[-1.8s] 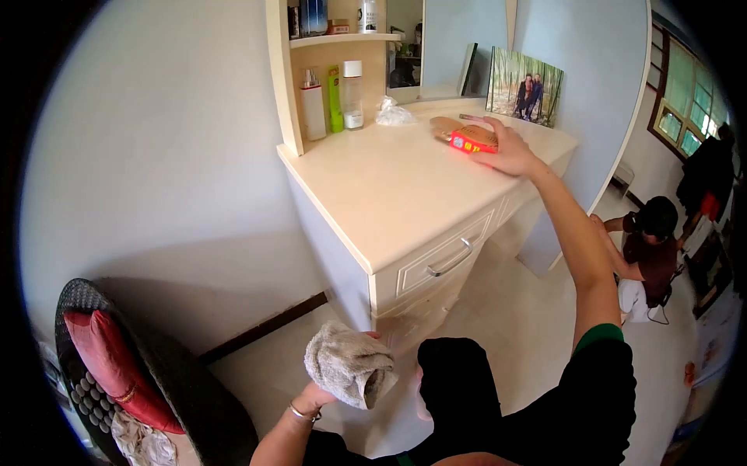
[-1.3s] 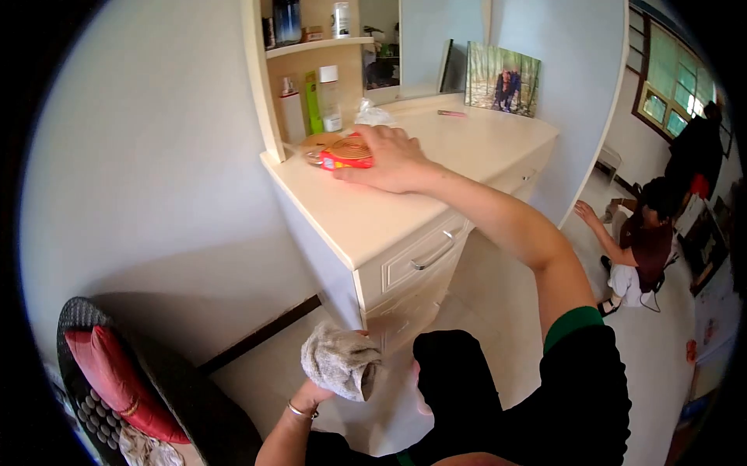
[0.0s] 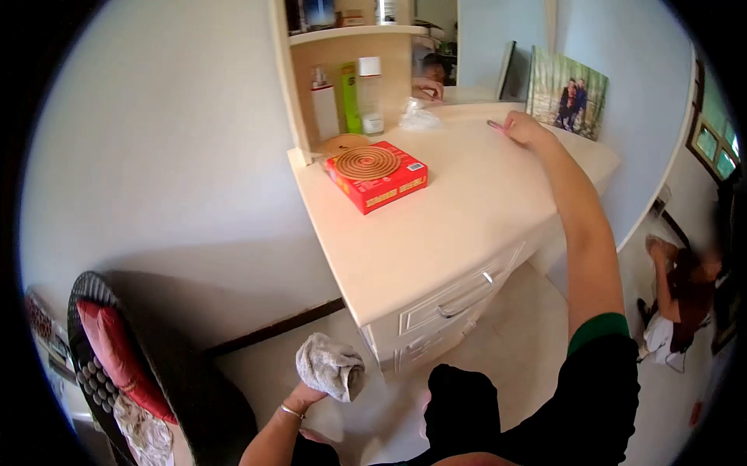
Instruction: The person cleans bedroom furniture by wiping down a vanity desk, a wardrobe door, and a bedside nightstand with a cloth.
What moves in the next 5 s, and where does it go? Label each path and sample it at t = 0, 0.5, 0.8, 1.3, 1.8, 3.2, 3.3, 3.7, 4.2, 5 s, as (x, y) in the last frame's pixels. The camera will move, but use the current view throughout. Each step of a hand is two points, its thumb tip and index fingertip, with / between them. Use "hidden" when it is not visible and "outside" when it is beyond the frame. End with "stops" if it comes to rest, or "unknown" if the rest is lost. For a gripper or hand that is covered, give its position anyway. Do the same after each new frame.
grey-white cleaning cloth: (330, 366) (325, 392) (311, 385) (300, 404) (352, 418) (344, 408) (340, 409) (337, 412) (356, 417) (368, 413)
pink lighter: (496, 126) (454, 131) hidden hidden hidden hidden hidden hidden hidden hidden
black massager with grey knobs: (97, 383) (97, 383) (97, 383) (97, 383) (97, 383) (101, 379) (101, 389) (108, 419) (128, 452) (106, 422)
left hand: (354, 380)/(358, 362) (351, 403)/(345, 375) (331, 394)/(326, 365) (317, 451)/(319, 428) (148, 374)/(112, 368) (74, 348)/(70, 338) (71, 360)/(67, 350) (99, 414)/(88, 402) outside (93, 399)/(81, 385)
right hand: (506, 128)/(510, 128) (475, 122)/(473, 122) (424, 120)/(412, 101) (327, 403)/(300, 382) (362, 420)/(356, 405) (355, 407)/(345, 392) (352, 409)/(342, 393) (353, 414)/(337, 397) (371, 416)/(355, 401) (382, 412)/(367, 396)

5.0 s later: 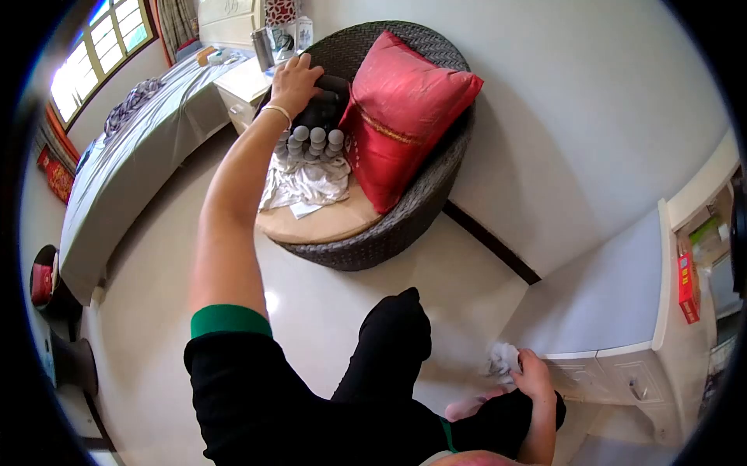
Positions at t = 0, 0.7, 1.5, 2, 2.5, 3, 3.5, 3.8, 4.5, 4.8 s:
grey-white cleaning cloth: (503, 362) (500, 349) (492, 347) (491, 347) (497, 350) (497, 355) (498, 360) (498, 365) (499, 372) (500, 372)
black massager with grey knobs: (315, 119) (323, 94) stops
crumpled white garment: (306, 182) (306, 182) (306, 182) (306, 182) (306, 182) (298, 173) (291, 124) (313, 157) (307, 158) (307, 158)
left hand: (316, 93)/(320, 73) (327, 75)/(323, 59) (322, 110)/(318, 99) (321, 105)/(316, 98) (315, 117)/(324, 95) (316, 188)/(310, 181) (277, 75)/(274, 74) (327, 135)/(327, 121) (500, 364)/(514, 359) (510, 435)/(539, 444)
right hand: (512, 373)/(518, 353) (510, 361)/(514, 347) (500, 357)/(506, 339) (499, 357)/(505, 339) (505, 362)/(510, 344) (507, 368)/(513, 350) stops

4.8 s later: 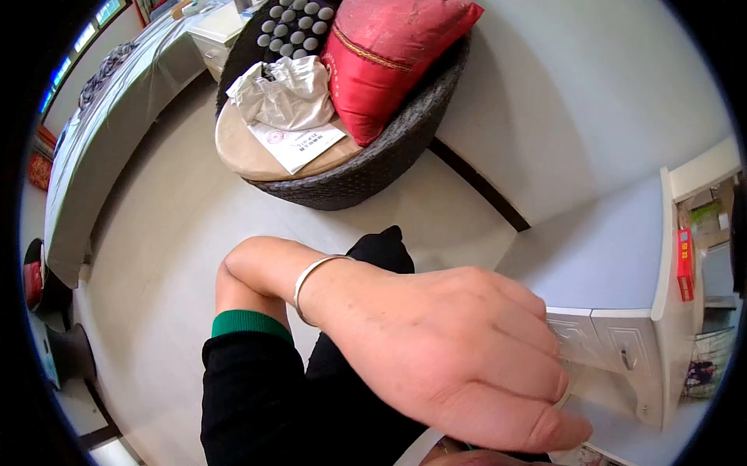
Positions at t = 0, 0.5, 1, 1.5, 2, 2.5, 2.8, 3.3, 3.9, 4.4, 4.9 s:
grey-white cleaning cloth: (488, 322) (489, 321) (490, 320) (515, 334) (624, 380) (617, 371) (640, 375) (648, 375) (653, 358) (584, 367) (595, 352)
left hand: (521, 417)/(558, 432) (543, 397)/outside (454, 263)/(482, 242) (486, 267)/(481, 264) (488, 302)/(487, 294) (525, 348)/(529, 346) (518, 341)/(520, 337) (514, 331)/(519, 324) (510, 325)/(516, 320) (516, 330)/(521, 323) (515, 324)/(520, 320)
right hand: (496, 323)/(500, 304) (495, 325)/(499, 307) (494, 327)/(499, 311) (513, 344)/(529, 324) (627, 392)/(633, 391) (620, 371)/(624, 376) (638, 375)/(640, 380) (641, 375)/(647, 382) (640, 360)/(652, 359) (600, 361)/(603, 364) (583, 355)/(596, 353)

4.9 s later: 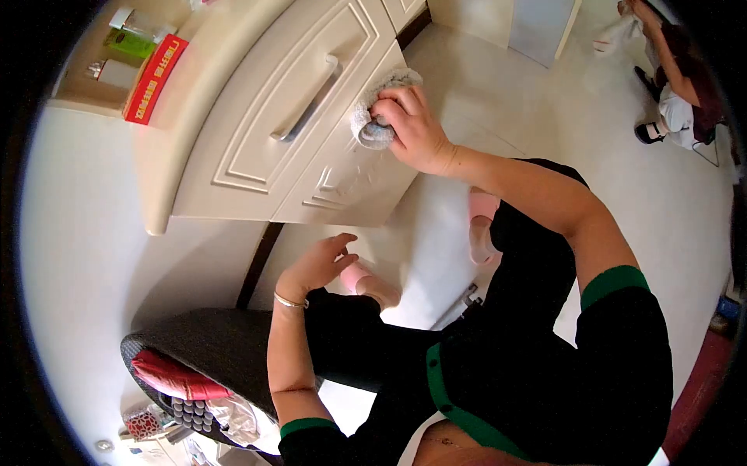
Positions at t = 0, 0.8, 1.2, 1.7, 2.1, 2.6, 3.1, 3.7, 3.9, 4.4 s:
grey-white cleaning cloth: (378, 112) (363, 150) (368, 235) (346, 197) (362, 191) (357, 189) (360, 199) (326, 205) (344, 199) (361, 179)
left hand: (354, 258)/(355, 239) (319, 270)/(321, 255) (316, 276)/(317, 261) (317, 286)/(317, 271) (315, 289)/(317, 273) (318, 290)/(318, 273) (320, 290)/(320, 273) (317, 293)/(316, 277) (315, 298)/(315, 281) (314, 298)/(312, 283)
right hand: (390, 129)/(376, 113) (357, 135)/(368, 123) (353, 215)/(354, 202) (325, 178)/(333, 163) (337, 159)/(348, 148) (333, 167)/(344, 150) (335, 176)/(343, 159) (315, 197)/(319, 189) (321, 186)/(332, 177) (337, 157)/(346, 142)

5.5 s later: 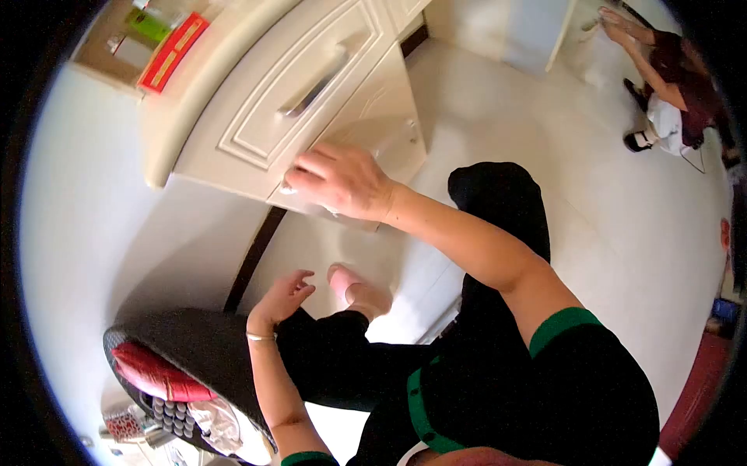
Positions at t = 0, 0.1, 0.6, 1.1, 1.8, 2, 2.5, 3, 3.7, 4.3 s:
grey-white cleaning cloth: (306, 198) (361, 167) (390, 168) outside outside outside outside outside outside outside
left hand: (313, 290)/(310, 277) (317, 285)/(315, 271) (347, 240)/(346, 224) (356, 236)/(353, 222) (357, 236)/(354, 222) (355, 238)/(353, 222) (354, 239)/(352, 224) (358, 236)/(357, 220) (358, 236)/(357, 220) (348, 246)/(346, 229)
right hand: (303, 189)/(295, 180) (339, 139)/(336, 124) (377, 136)/(385, 120) (358, 19)/outside outside outside outside outside outside outside

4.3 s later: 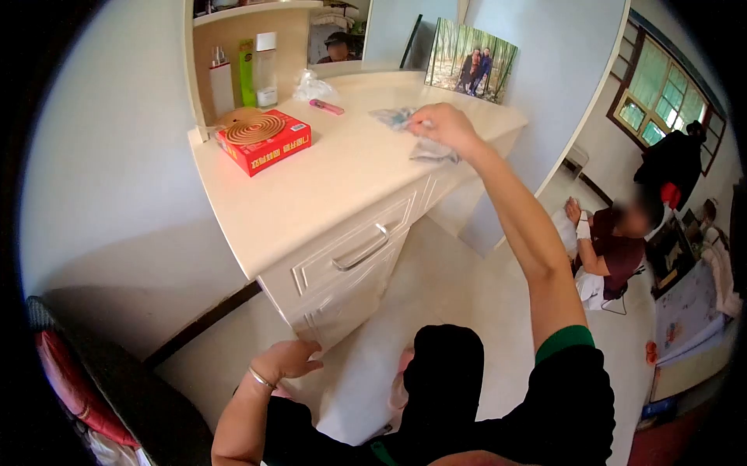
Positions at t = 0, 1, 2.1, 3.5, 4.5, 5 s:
grey-white cleaning cloth: (416, 130) (380, 118) (483, 130) (482, 116) (355, 195) (425, 152)
left hand: (322, 368)/(318, 353) (329, 364)/(328, 348) (332, 362)/(330, 349) (340, 358)/(340, 345) (221, 231)/(246, 217) (235, 237)/(234, 216)
right hand: (412, 138)/(409, 134) (367, 117)/(359, 107) (476, 119)/(477, 117) (488, 112)/(490, 110) (359, 177)/(360, 173) (425, 133)/(425, 126)

